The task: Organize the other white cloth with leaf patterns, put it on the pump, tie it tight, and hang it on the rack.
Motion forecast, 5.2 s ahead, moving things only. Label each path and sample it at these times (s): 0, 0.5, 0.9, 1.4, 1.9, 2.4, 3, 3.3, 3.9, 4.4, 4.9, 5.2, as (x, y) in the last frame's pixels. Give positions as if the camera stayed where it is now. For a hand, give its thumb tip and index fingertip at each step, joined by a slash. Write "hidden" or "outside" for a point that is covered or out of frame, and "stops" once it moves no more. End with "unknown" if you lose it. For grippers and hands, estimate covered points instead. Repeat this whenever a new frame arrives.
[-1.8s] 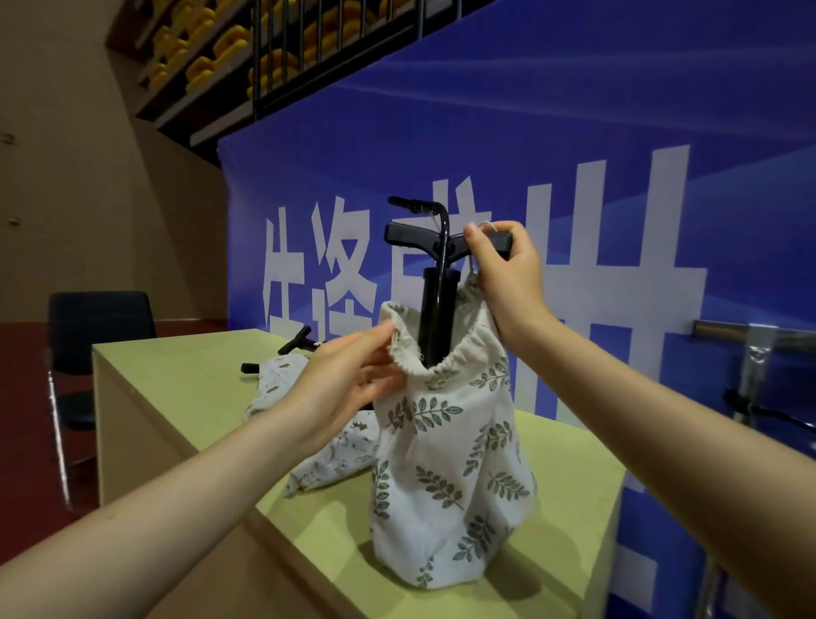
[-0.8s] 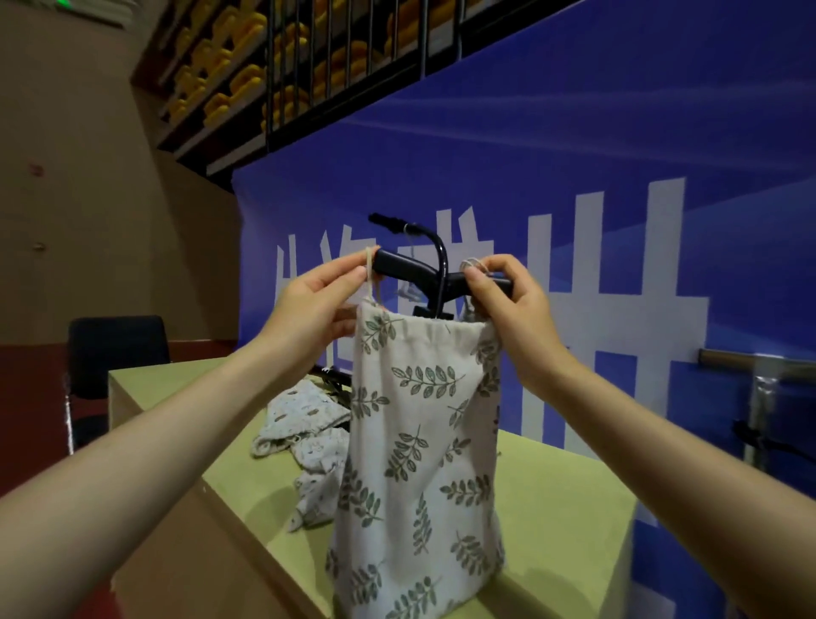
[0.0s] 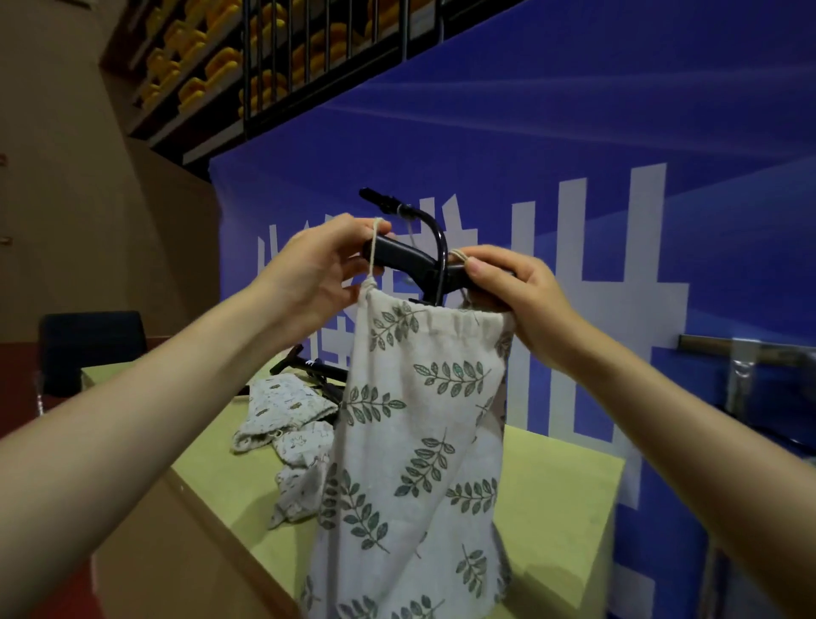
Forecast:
white leaf-patterned cloth bag: (414, 459) (467, 457) (667, 473) (809, 595) outside outside outside outside outside outside outside outside
black hand pump: (431, 281) (451, 270) (602, 257) (702, 324) outside outside outside outside outside outside outside outside
left hand: (380, 236)/(398, 237) (409, 234)/(435, 225) (534, 204)/(565, 207) (665, 282)/(696, 277) outside/(815, 422) outside outside outside outside outside outside outside
right hand: (460, 264)/(439, 259) (532, 167)/(531, 184) (583, 184)/(560, 190) (714, 290)/(707, 296) (811, 389)/outside outside outside outside outside outside outside outside

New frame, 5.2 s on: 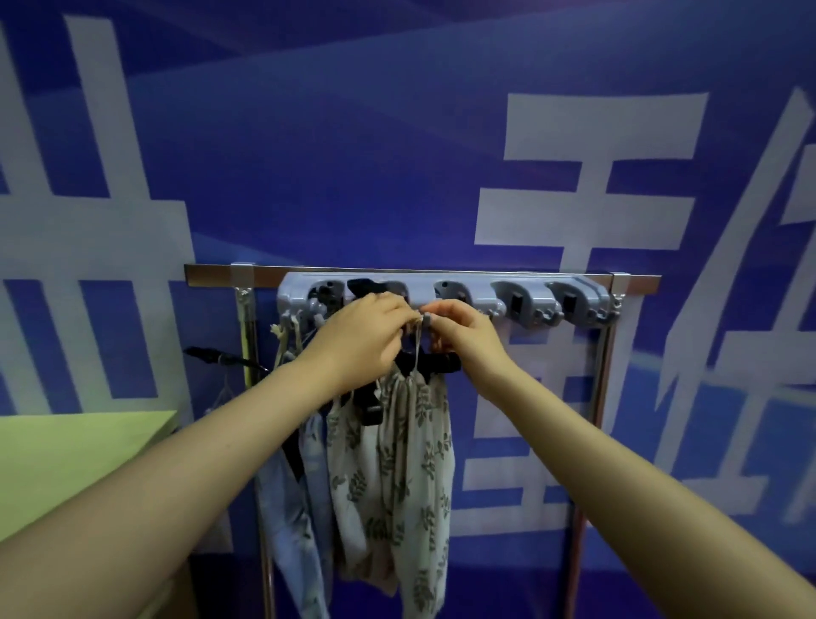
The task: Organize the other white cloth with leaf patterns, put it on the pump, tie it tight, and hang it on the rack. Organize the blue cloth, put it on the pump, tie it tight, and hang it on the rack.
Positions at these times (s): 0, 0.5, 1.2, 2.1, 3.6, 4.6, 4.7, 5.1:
white leaf-patterned cloth bag: (421, 485) (403, 511) hidden hidden hidden hidden hidden hidden
black hand pump: (427, 364) (386, 371) hidden hidden hidden hidden hidden hidden
left hand: (399, 326)/(417, 313) (272, 349)/(305, 358) outside outside outside outside outside outside
right hand: (427, 318)/(420, 315) (379, 280)/(368, 306) outside outside outside outside outside outside

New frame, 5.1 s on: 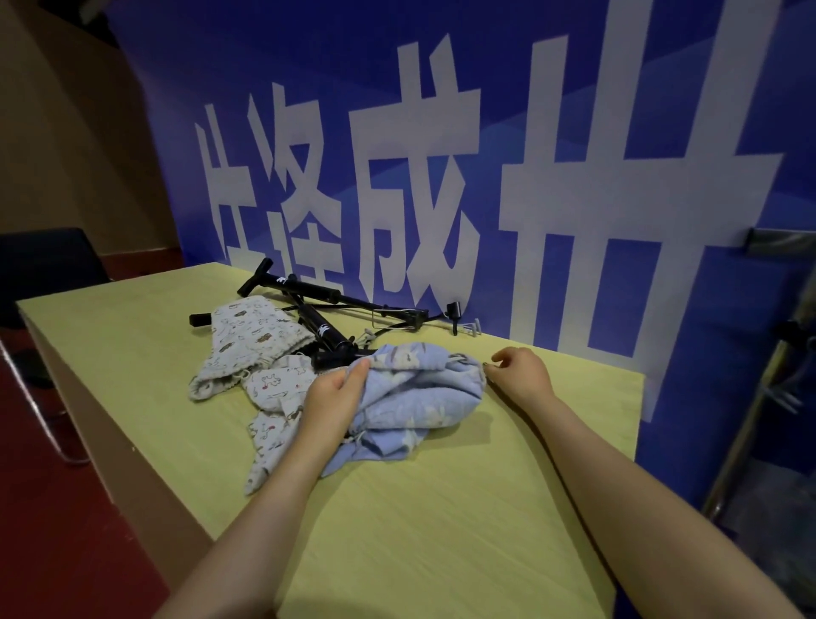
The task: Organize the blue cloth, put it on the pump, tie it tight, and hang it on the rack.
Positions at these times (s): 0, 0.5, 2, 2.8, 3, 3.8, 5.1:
blue floral cloth bag: (408, 398) (393, 394) (378, 396) (389, 397) (440, 395) (293, 433) (313, 435)
black hand pump with wire foot stand: (329, 295) (329, 295) (329, 295) (329, 295) (329, 295) (329, 295) (318, 281)
left hand: (364, 359)/(353, 394) (346, 350)/(358, 373) (339, 340)/(375, 344) (339, 351)/(365, 358) (359, 297)/(382, 310) (217, 309)/(234, 318) (271, 345)/(284, 346)
right hand: (485, 365)/(491, 363) (494, 366)/(493, 371) (414, 374)/(402, 367) (451, 331)/(445, 352) (502, 268)/(501, 295) (383, 356)/(370, 361) (382, 296)/(389, 305)

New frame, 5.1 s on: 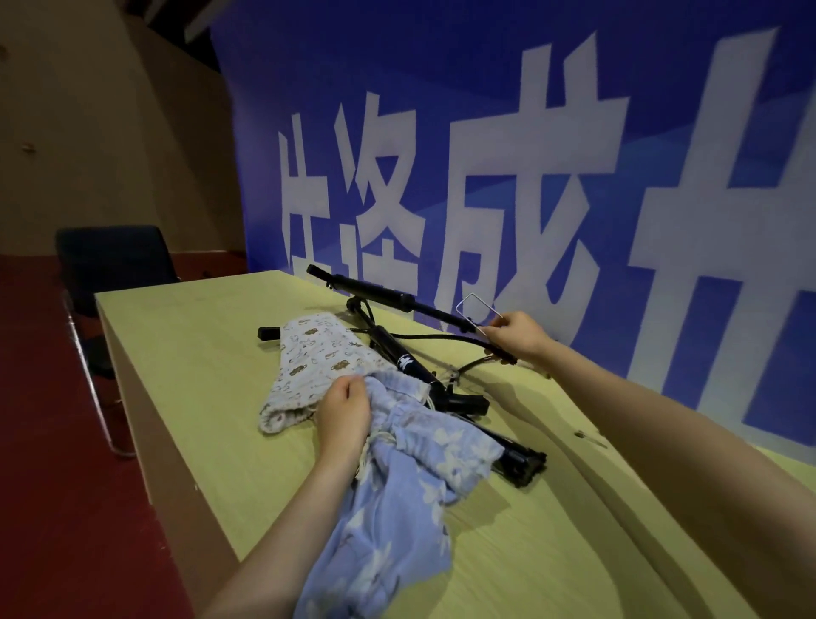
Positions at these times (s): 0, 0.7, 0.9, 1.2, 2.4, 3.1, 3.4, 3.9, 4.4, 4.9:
blue floral cloth bag: (395, 491) (439, 481) stops
black hand pump with wire foot stand: (405, 303) (436, 279) (408, 322) (426, 298) (563, 39) (546, 126) (615, 148) (617, 197) (657, 177) (718, 218)
left hand: (354, 374)/(368, 377) (440, 349)/(443, 345) (451, 365)/(440, 381) (462, 363)/(443, 384) (438, 363)/(434, 382) (542, 57)/(543, 99) (612, 63)/(609, 107) (660, 138)/(647, 164) outside outside
right hand: (478, 327)/(484, 338) (556, 319)/(541, 356) (532, 370)/(535, 378) (533, 358)/(530, 365) (678, 152)/(660, 145) outside outside outside outside outside

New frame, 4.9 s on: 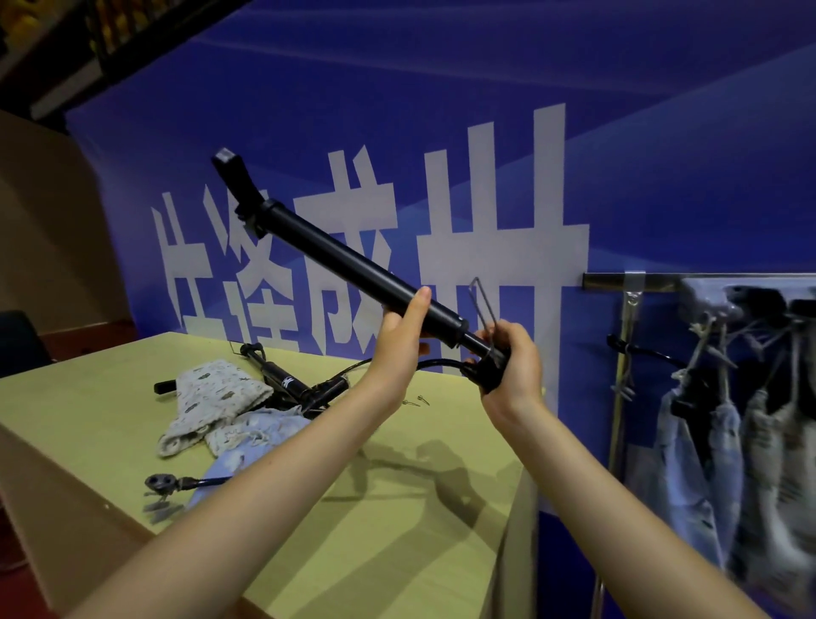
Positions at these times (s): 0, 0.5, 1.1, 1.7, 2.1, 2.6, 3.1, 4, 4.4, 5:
black hand pump with wire foot stand: (363, 273) (367, 263) (357, 268) (399, 273) (374, 320) (381, 373) (400, 387) (407, 419) (411, 414) (418, 418)
left hand: (427, 289)/(433, 298) (381, 267)/(380, 255) (356, 266)/(380, 273) (362, 339)/(388, 394) (291, 258)/(314, 256) (320, 271)/(355, 281) (303, 264)/(317, 282) (343, 281)/(358, 306) (336, 287)/(356, 286) (348, 283)/(367, 282)
right hand: (492, 324)/(486, 331) (456, 337)/(447, 351) (449, 318)/(411, 327) (409, 339)/(405, 357) (402, 386)/(396, 394) (390, 386)/(376, 389) (405, 387)/(387, 388) (415, 418)/(405, 441) (424, 419)/(412, 444) (428, 423)/(410, 443)

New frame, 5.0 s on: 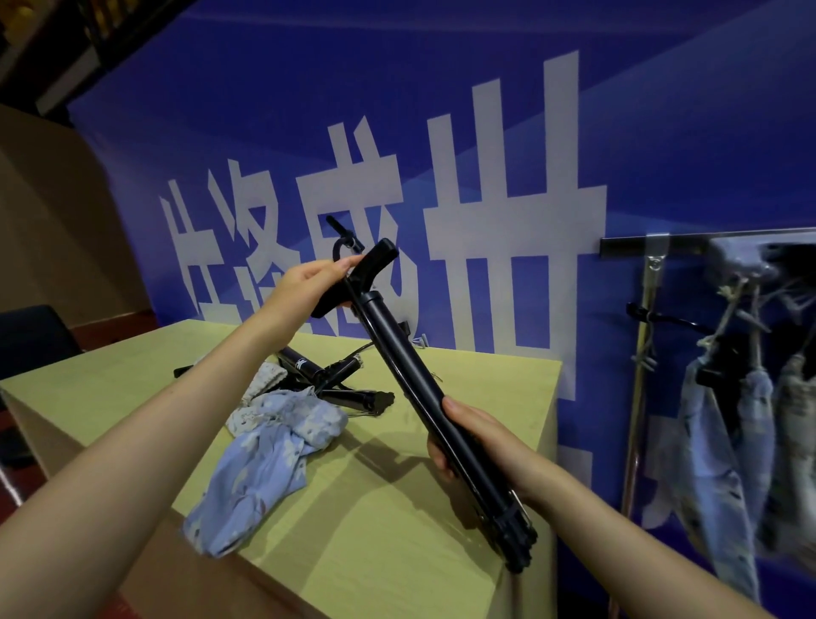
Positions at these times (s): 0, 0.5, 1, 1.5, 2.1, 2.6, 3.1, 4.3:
blue floral cloth bag: (264, 465) (264, 465) (264, 465) (264, 465) (264, 465) (275, 456) (290, 406) (367, 403)
black hand pump with wire foot stand: (427, 396) (431, 402) (427, 394) (391, 317) (405, 330) (416, 341) (444, 285) (416, 304)
left hand: (349, 260)/(369, 258) (360, 271)/(373, 269) (292, 280)/(317, 296) (346, 357)/(373, 379) (237, 365)/(237, 407) (289, 406)/(278, 417) (309, 302)/(318, 318) (350, 240)/(367, 249)
right hand: (437, 401)/(420, 420) (435, 403)/(420, 430) (401, 360)/(397, 370) (366, 304)/(374, 304) (380, 334)/(385, 335) (390, 345)/(393, 346) (418, 287)/(420, 289) (387, 334)/(394, 311)

